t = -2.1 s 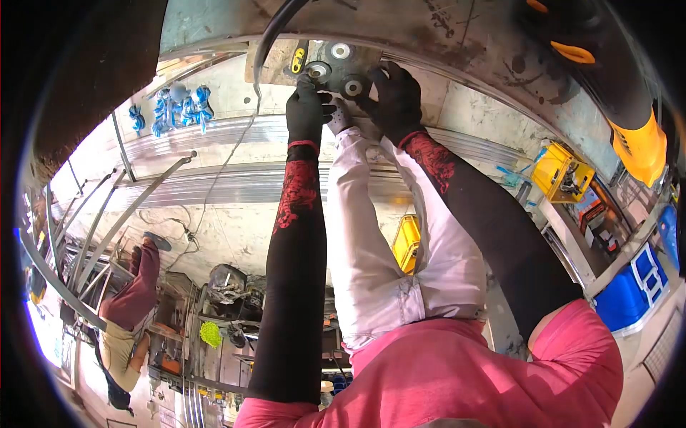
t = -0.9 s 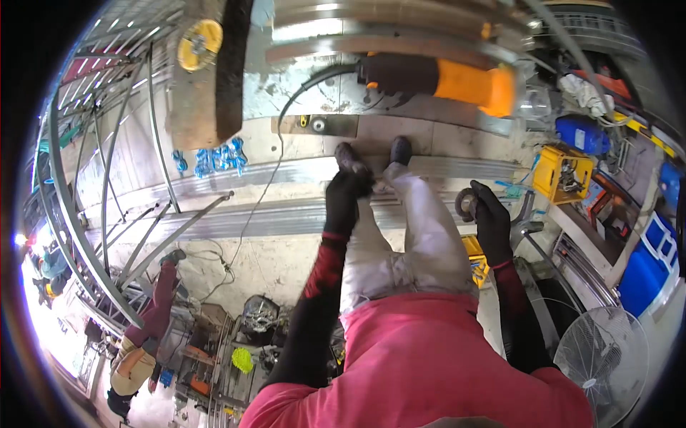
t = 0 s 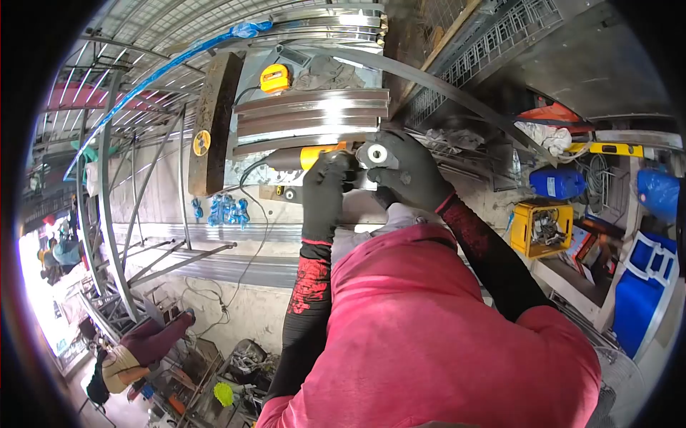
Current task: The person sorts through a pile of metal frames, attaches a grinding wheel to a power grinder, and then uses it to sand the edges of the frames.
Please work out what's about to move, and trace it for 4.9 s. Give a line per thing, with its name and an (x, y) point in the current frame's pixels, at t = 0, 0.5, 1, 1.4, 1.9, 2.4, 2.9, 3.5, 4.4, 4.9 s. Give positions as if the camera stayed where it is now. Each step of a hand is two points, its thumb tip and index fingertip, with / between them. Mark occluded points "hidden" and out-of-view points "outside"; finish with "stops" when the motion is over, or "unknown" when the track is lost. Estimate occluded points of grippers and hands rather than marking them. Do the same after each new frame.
orange and black angle grinder: (313, 157) (317, 157) (313, 156) (307, 155) (308, 157) (305, 158) (304, 156) (339, 152) (314, 156) (343, 150)
left hand: (340, 158)/(349, 154) (314, 174)/(324, 170) (349, 163)/(354, 159) (339, 158)/(340, 152) (378, 158)/(368, 154) (370, 152)/(364, 151) (367, 158)/(357, 154) (347, 145)/(332, 114) (370, 152)/(359, 136) (335, 158)/(332, 149)
right hand: (373, 175)/(374, 138) (370, 175)/(363, 141) (366, 182)/(356, 143) (367, 174)/(362, 139) (373, 170)/(361, 139) (373, 173)/(360, 135) (377, 170)/(366, 132) (372, 176)/(363, 137) (369, 164)/(361, 136) (371, 166)/(355, 138)

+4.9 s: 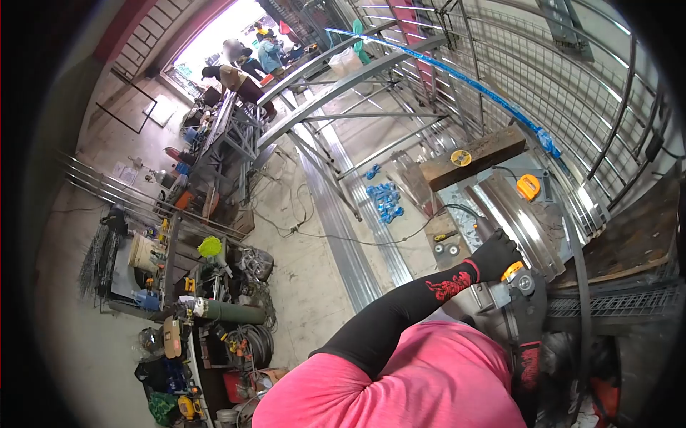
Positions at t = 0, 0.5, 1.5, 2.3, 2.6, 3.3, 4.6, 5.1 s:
orange and black angle grinder: (510, 269) (519, 264) (490, 287) (493, 292) (492, 292) (492, 292) (484, 278) (481, 278)
grinding wheel: (524, 282) (538, 244) hidden hidden hidden hidden (489, 242) (482, 242)
left hand: (510, 266)/(514, 260) (523, 281)/(519, 259) (518, 254)/(503, 246) (517, 232)/(511, 221) (521, 233)/(517, 224) (518, 237)/(519, 230) (487, 294)/(483, 285) (486, 292)/(483, 283)
right hand: (517, 292)/(531, 270) (548, 260)/(549, 248) (510, 264)/(510, 250) (521, 256)/(512, 246) (522, 256)/(513, 246) (514, 263)/(516, 250) (498, 264)/(504, 248) (545, 291)/(534, 294)

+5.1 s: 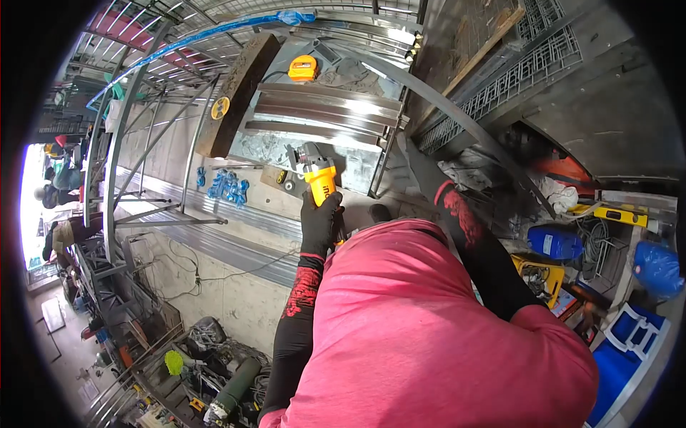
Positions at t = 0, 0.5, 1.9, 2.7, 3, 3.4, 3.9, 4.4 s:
orange and black angle grinder: (322, 187) (323, 187) (323, 186) (322, 185) (323, 187) (322, 186) (324, 186) (398, 155)
grinding wheel: (292, 158) (296, 155) (299, 155) (297, 155) (300, 155) (296, 156) (300, 155) (398, 89)
left hand: (338, 195)/(329, 189) (339, 196)/(326, 194) (338, 196)/(326, 195) (338, 195)/(324, 193) (337, 196)/(322, 195) (339, 196)/(329, 192) (339, 195)/(326, 195) (395, 198)/(386, 151)
right hand: (400, 139)/(394, 151) (385, 137)/(386, 153) (393, 155)/(389, 157) (351, 148)/(347, 129) (405, 146)/(406, 140) (405, 145)/(393, 151) (402, 146)/(398, 148) (405, 152)/(393, 138)

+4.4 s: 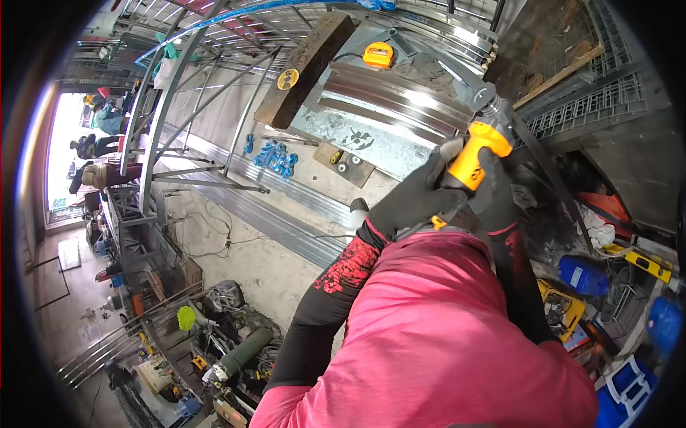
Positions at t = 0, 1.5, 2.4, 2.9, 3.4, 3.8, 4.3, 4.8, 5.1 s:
orange and black angle grinder: (472, 163) (455, 240) (444, 223) (439, 227) (427, 231) (442, 222) (435, 228) (458, 216) (454, 218)
grinding wheel: (482, 98) (467, 202) (452, 184) (447, 185) (432, 188) (451, 182) (444, 189) (465, 178) (460, 180)
metal frame bar: (381, 118) (379, 141) stops
left hand: (463, 204)/(460, 155) (420, 174)/(426, 159) (422, 170)/(432, 158) (424, 170)/(427, 159) (425, 163)/(428, 156) (429, 157)/(431, 150) stops
right hand: (479, 161)/(468, 145) (446, 242)/(453, 232) (424, 226)/(443, 217) (423, 227)/(440, 221) (408, 235)/(427, 221) (425, 224)/(444, 218) (419, 228)/(437, 226) (442, 219)/(450, 213) (439, 222)/(449, 214)

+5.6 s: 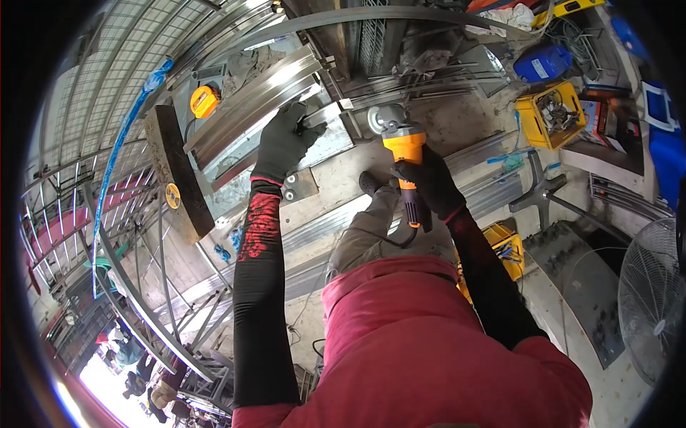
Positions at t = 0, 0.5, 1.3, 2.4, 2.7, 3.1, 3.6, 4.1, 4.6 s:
orange and black angle grinder: (406, 153) (403, 144) (394, 149) (388, 139) (384, 140) (415, 156) (427, 154) (393, 147) (417, 146)
grinding wheel: (377, 120) (373, 105) (364, 111) (351, 107) (347, 114) (382, 123) (397, 112) (358, 112) (388, 104)
metal frame bar: (270, 147) (276, 137) (275, 138) (271, 159) stops
left hand: (323, 127)/(313, 109) (327, 115)/(321, 111) (324, 106)/(319, 112) (332, 131)/(322, 115) (332, 132)/(321, 115) (331, 131)/(319, 113) (326, 135)/(320, 120) (323, 140)/(322, 120) (329, 134)/(319, 115)
right hand: (399, 169)/(400, 155) (393, 161)/(392, 145) (380, 167)/(393, 147) (379, 159)/(391, 132) (376, 164)/(387, 136) (402, 177)/(414, 157) (413, 172)/(421, 153) (385, 168)/(397, 141) (402, 163)/(412, 148)

